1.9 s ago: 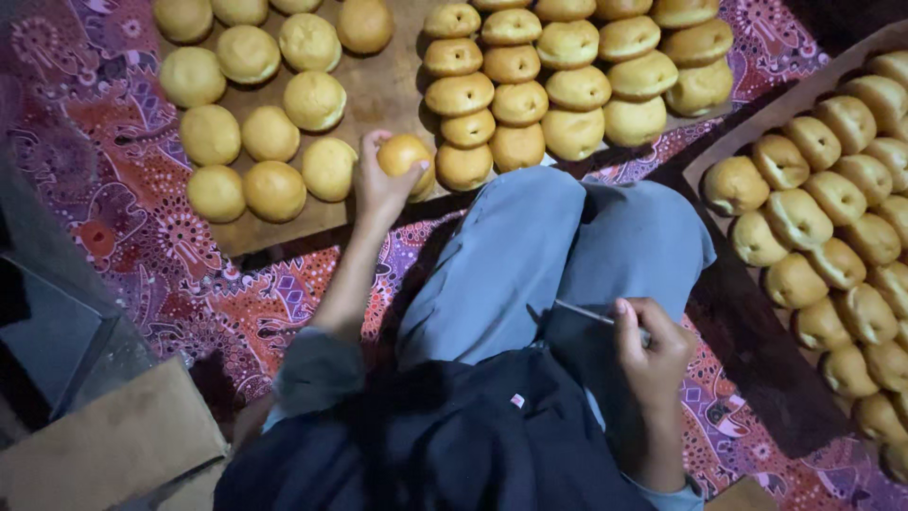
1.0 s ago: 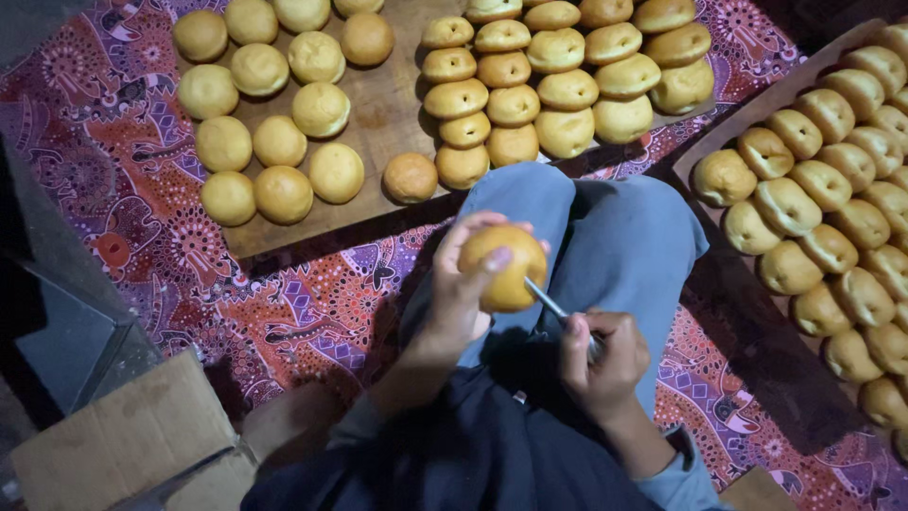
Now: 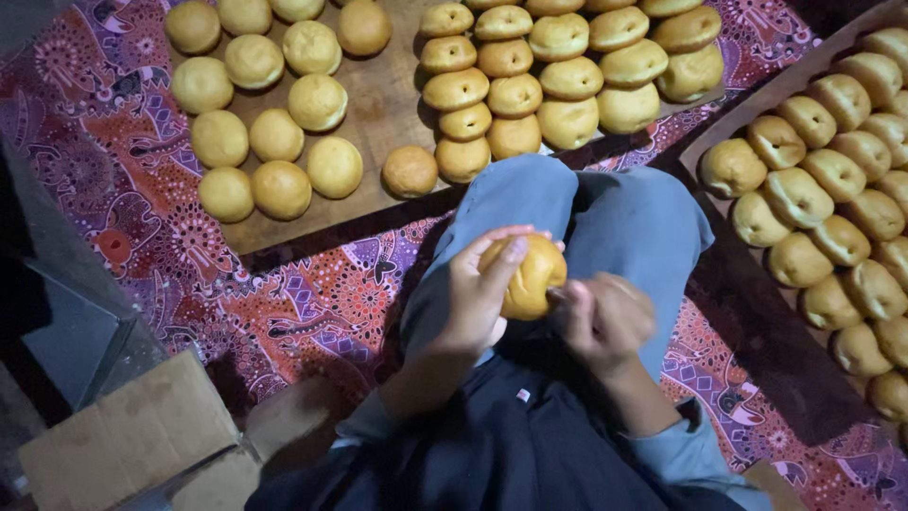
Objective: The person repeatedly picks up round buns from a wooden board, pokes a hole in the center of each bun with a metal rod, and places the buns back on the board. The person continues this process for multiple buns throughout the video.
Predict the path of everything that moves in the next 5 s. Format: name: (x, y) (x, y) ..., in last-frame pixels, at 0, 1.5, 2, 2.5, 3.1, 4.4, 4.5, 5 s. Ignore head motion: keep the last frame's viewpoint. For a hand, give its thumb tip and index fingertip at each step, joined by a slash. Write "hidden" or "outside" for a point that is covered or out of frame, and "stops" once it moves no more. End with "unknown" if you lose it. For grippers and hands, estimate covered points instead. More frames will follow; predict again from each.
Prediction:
metal rod: (556, 294) (599, 202) (586, 183) (573, 177) (548, 239) (472, 302) (488, 291) hidden
golden-brown round bun: (524, 275) (414, 147) stops
golden-brown round bun: (363, 26) (363, 26) (363, 26) (372, 12) (465, 209) (389, 340) (418, 335) (448, 299)
left hand: (523, 245)/(536, 234) (413, 162)/(417, 122) (392, 104)/(394, 74) (386, 29)/(356, 0) (451, 208)/(447, 161) (399, 301)/(390, 261) (432, 292)/(427, 261) (456, 266)/(442, 236)
right hand: (572, 274)/(570, 288) (647, 179)/(632, 204) (620, 157)/(612, 176) (601, 158)/(597, 177) (575, 246)/(578, 241) (497, 286)/(493, 288) (496, 264)/(497, 272) (514, 243)/(509, 253)

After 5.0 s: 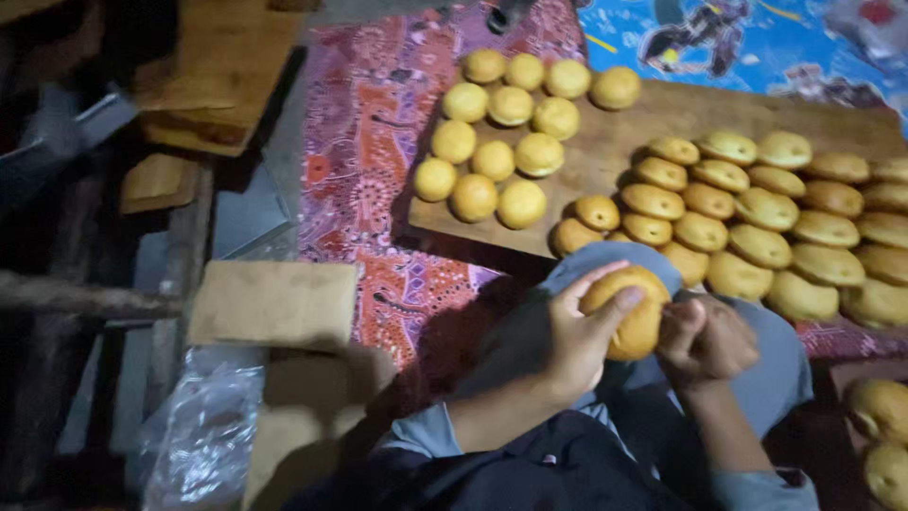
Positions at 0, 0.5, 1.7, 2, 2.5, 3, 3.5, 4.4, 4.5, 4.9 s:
metal rod: hidden hidden (746, 290) (735, 286) (694, 326) hidden hidden hidden hidden hidden
golden-brown round bun: (624, 311) (624, 299) (598, 177) stops
pale yellow round bun: (614, 88) (614, 88) (609, 79) (632, 101) (669, 263) (702, 368) (678, 387) (683, 383) (676, 385) (676, 368)
left hand: (636, 292)/(629, 267) (632, 279)/(630, 263) (612, 80)/(588, 59) (627, 119)/(613, 85) (633, 246)/(645, 231) (692, 361)/(704, 337) (685, 358)/(691, 345) (681, 356)/(681, 332) (682, 362)/(683, 339) (676, 343)/(676, 319)
right hand: (694, 300)/(678, 309) (673, 281)/(667, 297) (797, 284)/(776, 299) (777, 279)/(764, 292) (714, 342)/(723, 344) (709, 383)/(705, 396) (698, 378)/(697, 411) (737, 387)/(717, 401) (714, 377)/(699, 395) (727, 363)/(713, 374)

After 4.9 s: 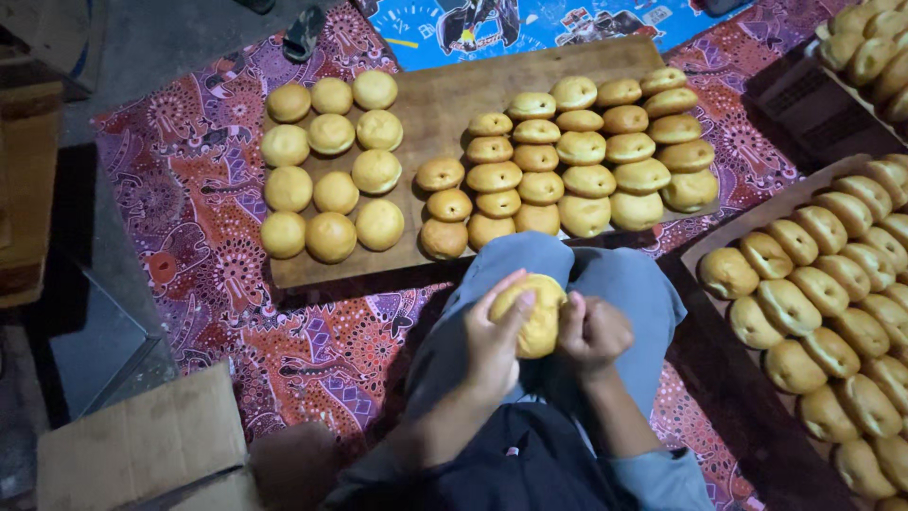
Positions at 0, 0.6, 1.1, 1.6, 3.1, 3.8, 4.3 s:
metal rod: hidden (591, 264) (584, 263) (612, 240) (541, 350) (564, 340) hidden
pale yellow round bun: (529, 315) (460, 203) (431, 168) (439, 146) stops
pale yellow round bun: (379, 224) (379, 224) (379, 224) (373, 217) (505, 328) (528, 332) (520, 337)
left hand: (528, 294)/(525, 273) (461, 225)/(461, 168) (415, 165)/(443, 142) (394, 229)/(351, 202) (509, 319)/(505, 292) (525, 310)/(523, 293) (523, 313)/(522, 294)
right hand: (574, 292)/(571, 306) (619, 248)/(612, 263) (607, 251)/(607, 260) (628, 252)/(623, 245) (558, 337)/(553, 346) (587, 327)/(572, 337) (562, 322)/(556, 331)

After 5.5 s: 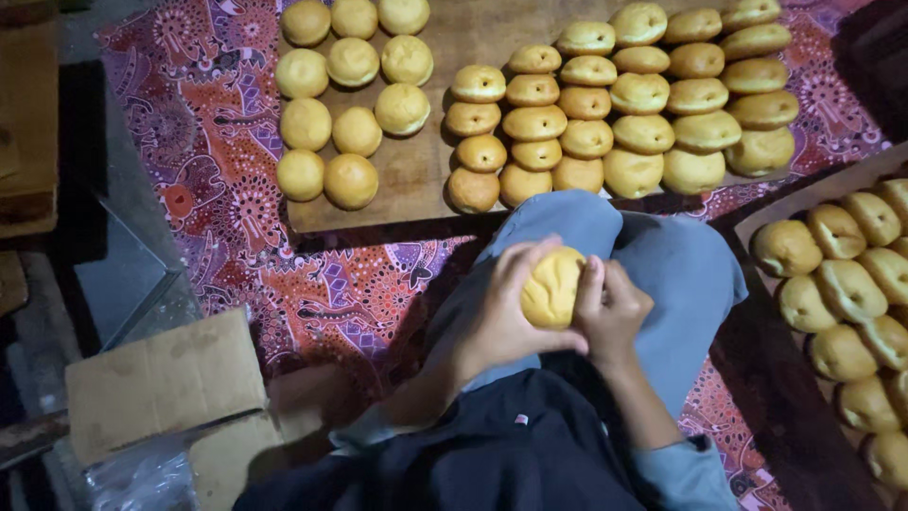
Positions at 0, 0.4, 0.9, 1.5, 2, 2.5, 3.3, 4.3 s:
metal rod: hidden (654, 268) (654, 270) (581, 272) (571, 295) hidden hidden (628, 259)
pale yellow round bun: (555, 287) (429, 201) (416, 190) stops
pale yellow round bun: (402, 109) (402, 109) (402, 109) (437, 152) (526, 267) (571, 313) (564, 284) (425, 179)
left hand: (575, 342)/(549, 250) (430, 228)/(417, 158) (394, 196)/(422, 156) (428, 145)/(406, 124) (517, 252)/(532, 221) (587, 292)/(601, 270) (568, 261)/(569, 237) (422, 199)/(423, 160)
right hand: (591, 256)/(584, 270) (720, 249)/(687, 273) (702, 250)/(683, 273) (608, 268)/(605, 269) (594, 302)/(602, 311) (611, 308)/(608, 326) (611, 253)/(606, 265) (684, 238)/(662, 264)

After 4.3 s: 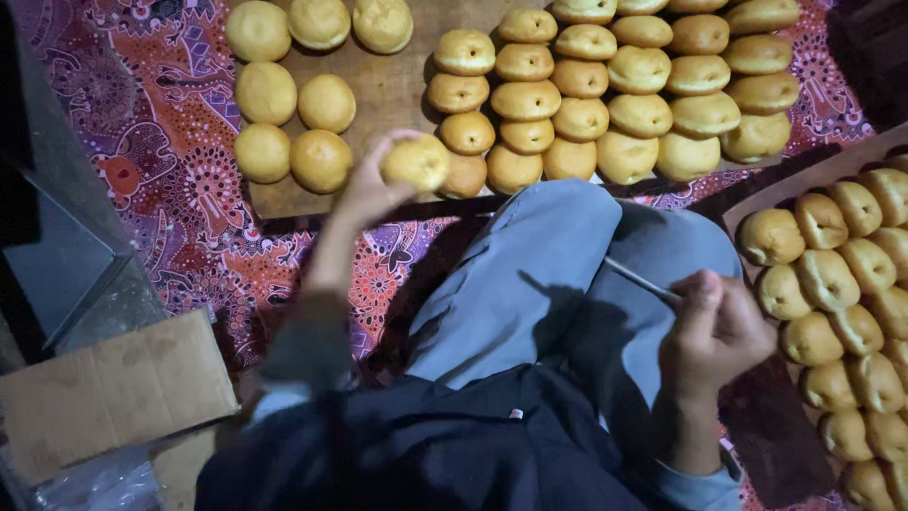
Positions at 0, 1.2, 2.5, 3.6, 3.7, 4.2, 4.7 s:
metal rod: (645, 284) (652, 274) hidden hidden (581, 249) (657, 230) (648, 237)
pale yellow round bun: (382, 23) (440, 110) (608, 324) (565, 265) (532, 234) (406, 110) (407, 114)
left hand: (413, 191)/(416, 146) (430, 100)/(414, 80) (628, 330)/(622, 284) (582, 309)/(556, 218) (535, 266)/(531, 197) (395, 120)/(408, 85) unknown
right hand: (711, 271)/(679, 291) (693, 279)/(678, 282) (681, 344)/(663, 349) (607, 236)/(602, 247) (618, 230)/(610, 243) (705, 213)/(679, 243) (695, 219)/(677, 239)

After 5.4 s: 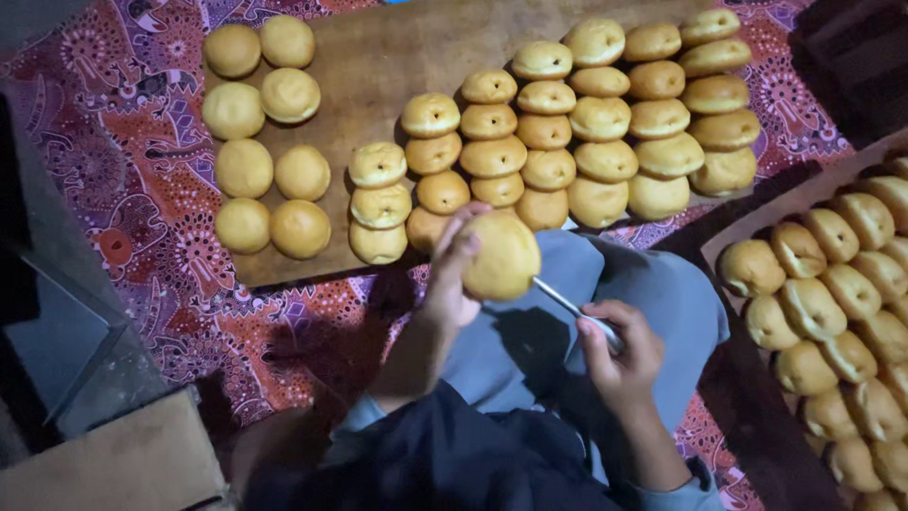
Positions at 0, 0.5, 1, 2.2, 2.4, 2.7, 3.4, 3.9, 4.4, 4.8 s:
metal rod: (570, 307) (595, 356) (624, 417) (657, 297) (643, 296) (639, 290) (614, 277) (605, 275) (619, 279) (621, 281)
pale yellow round bun: (498, 255) (575, 402) (591, 423) (371, 141) (377, 126) (359, 119) stops
left hand: (470, 237)/(479, 207) (577, 361)/(580, 327) (584, 375)/(588, 347) (372, 169)/(374, 129) (365, 135)/(382, 107) (300, 198)/(289, 177) outside outside outside outside
right hand: (586, 319)/(595, 311) (614, 388)/(614, 397) (647, 414)/(638, 418) (707, 285)/(683, 305) (687, 282)/(670, 300) (684, 281)/(666, 299) (657, 279)/(647, 285) (646, 284)/(639, 290) (662, 288)/(651, 293) (668, 293)/(655, 296)

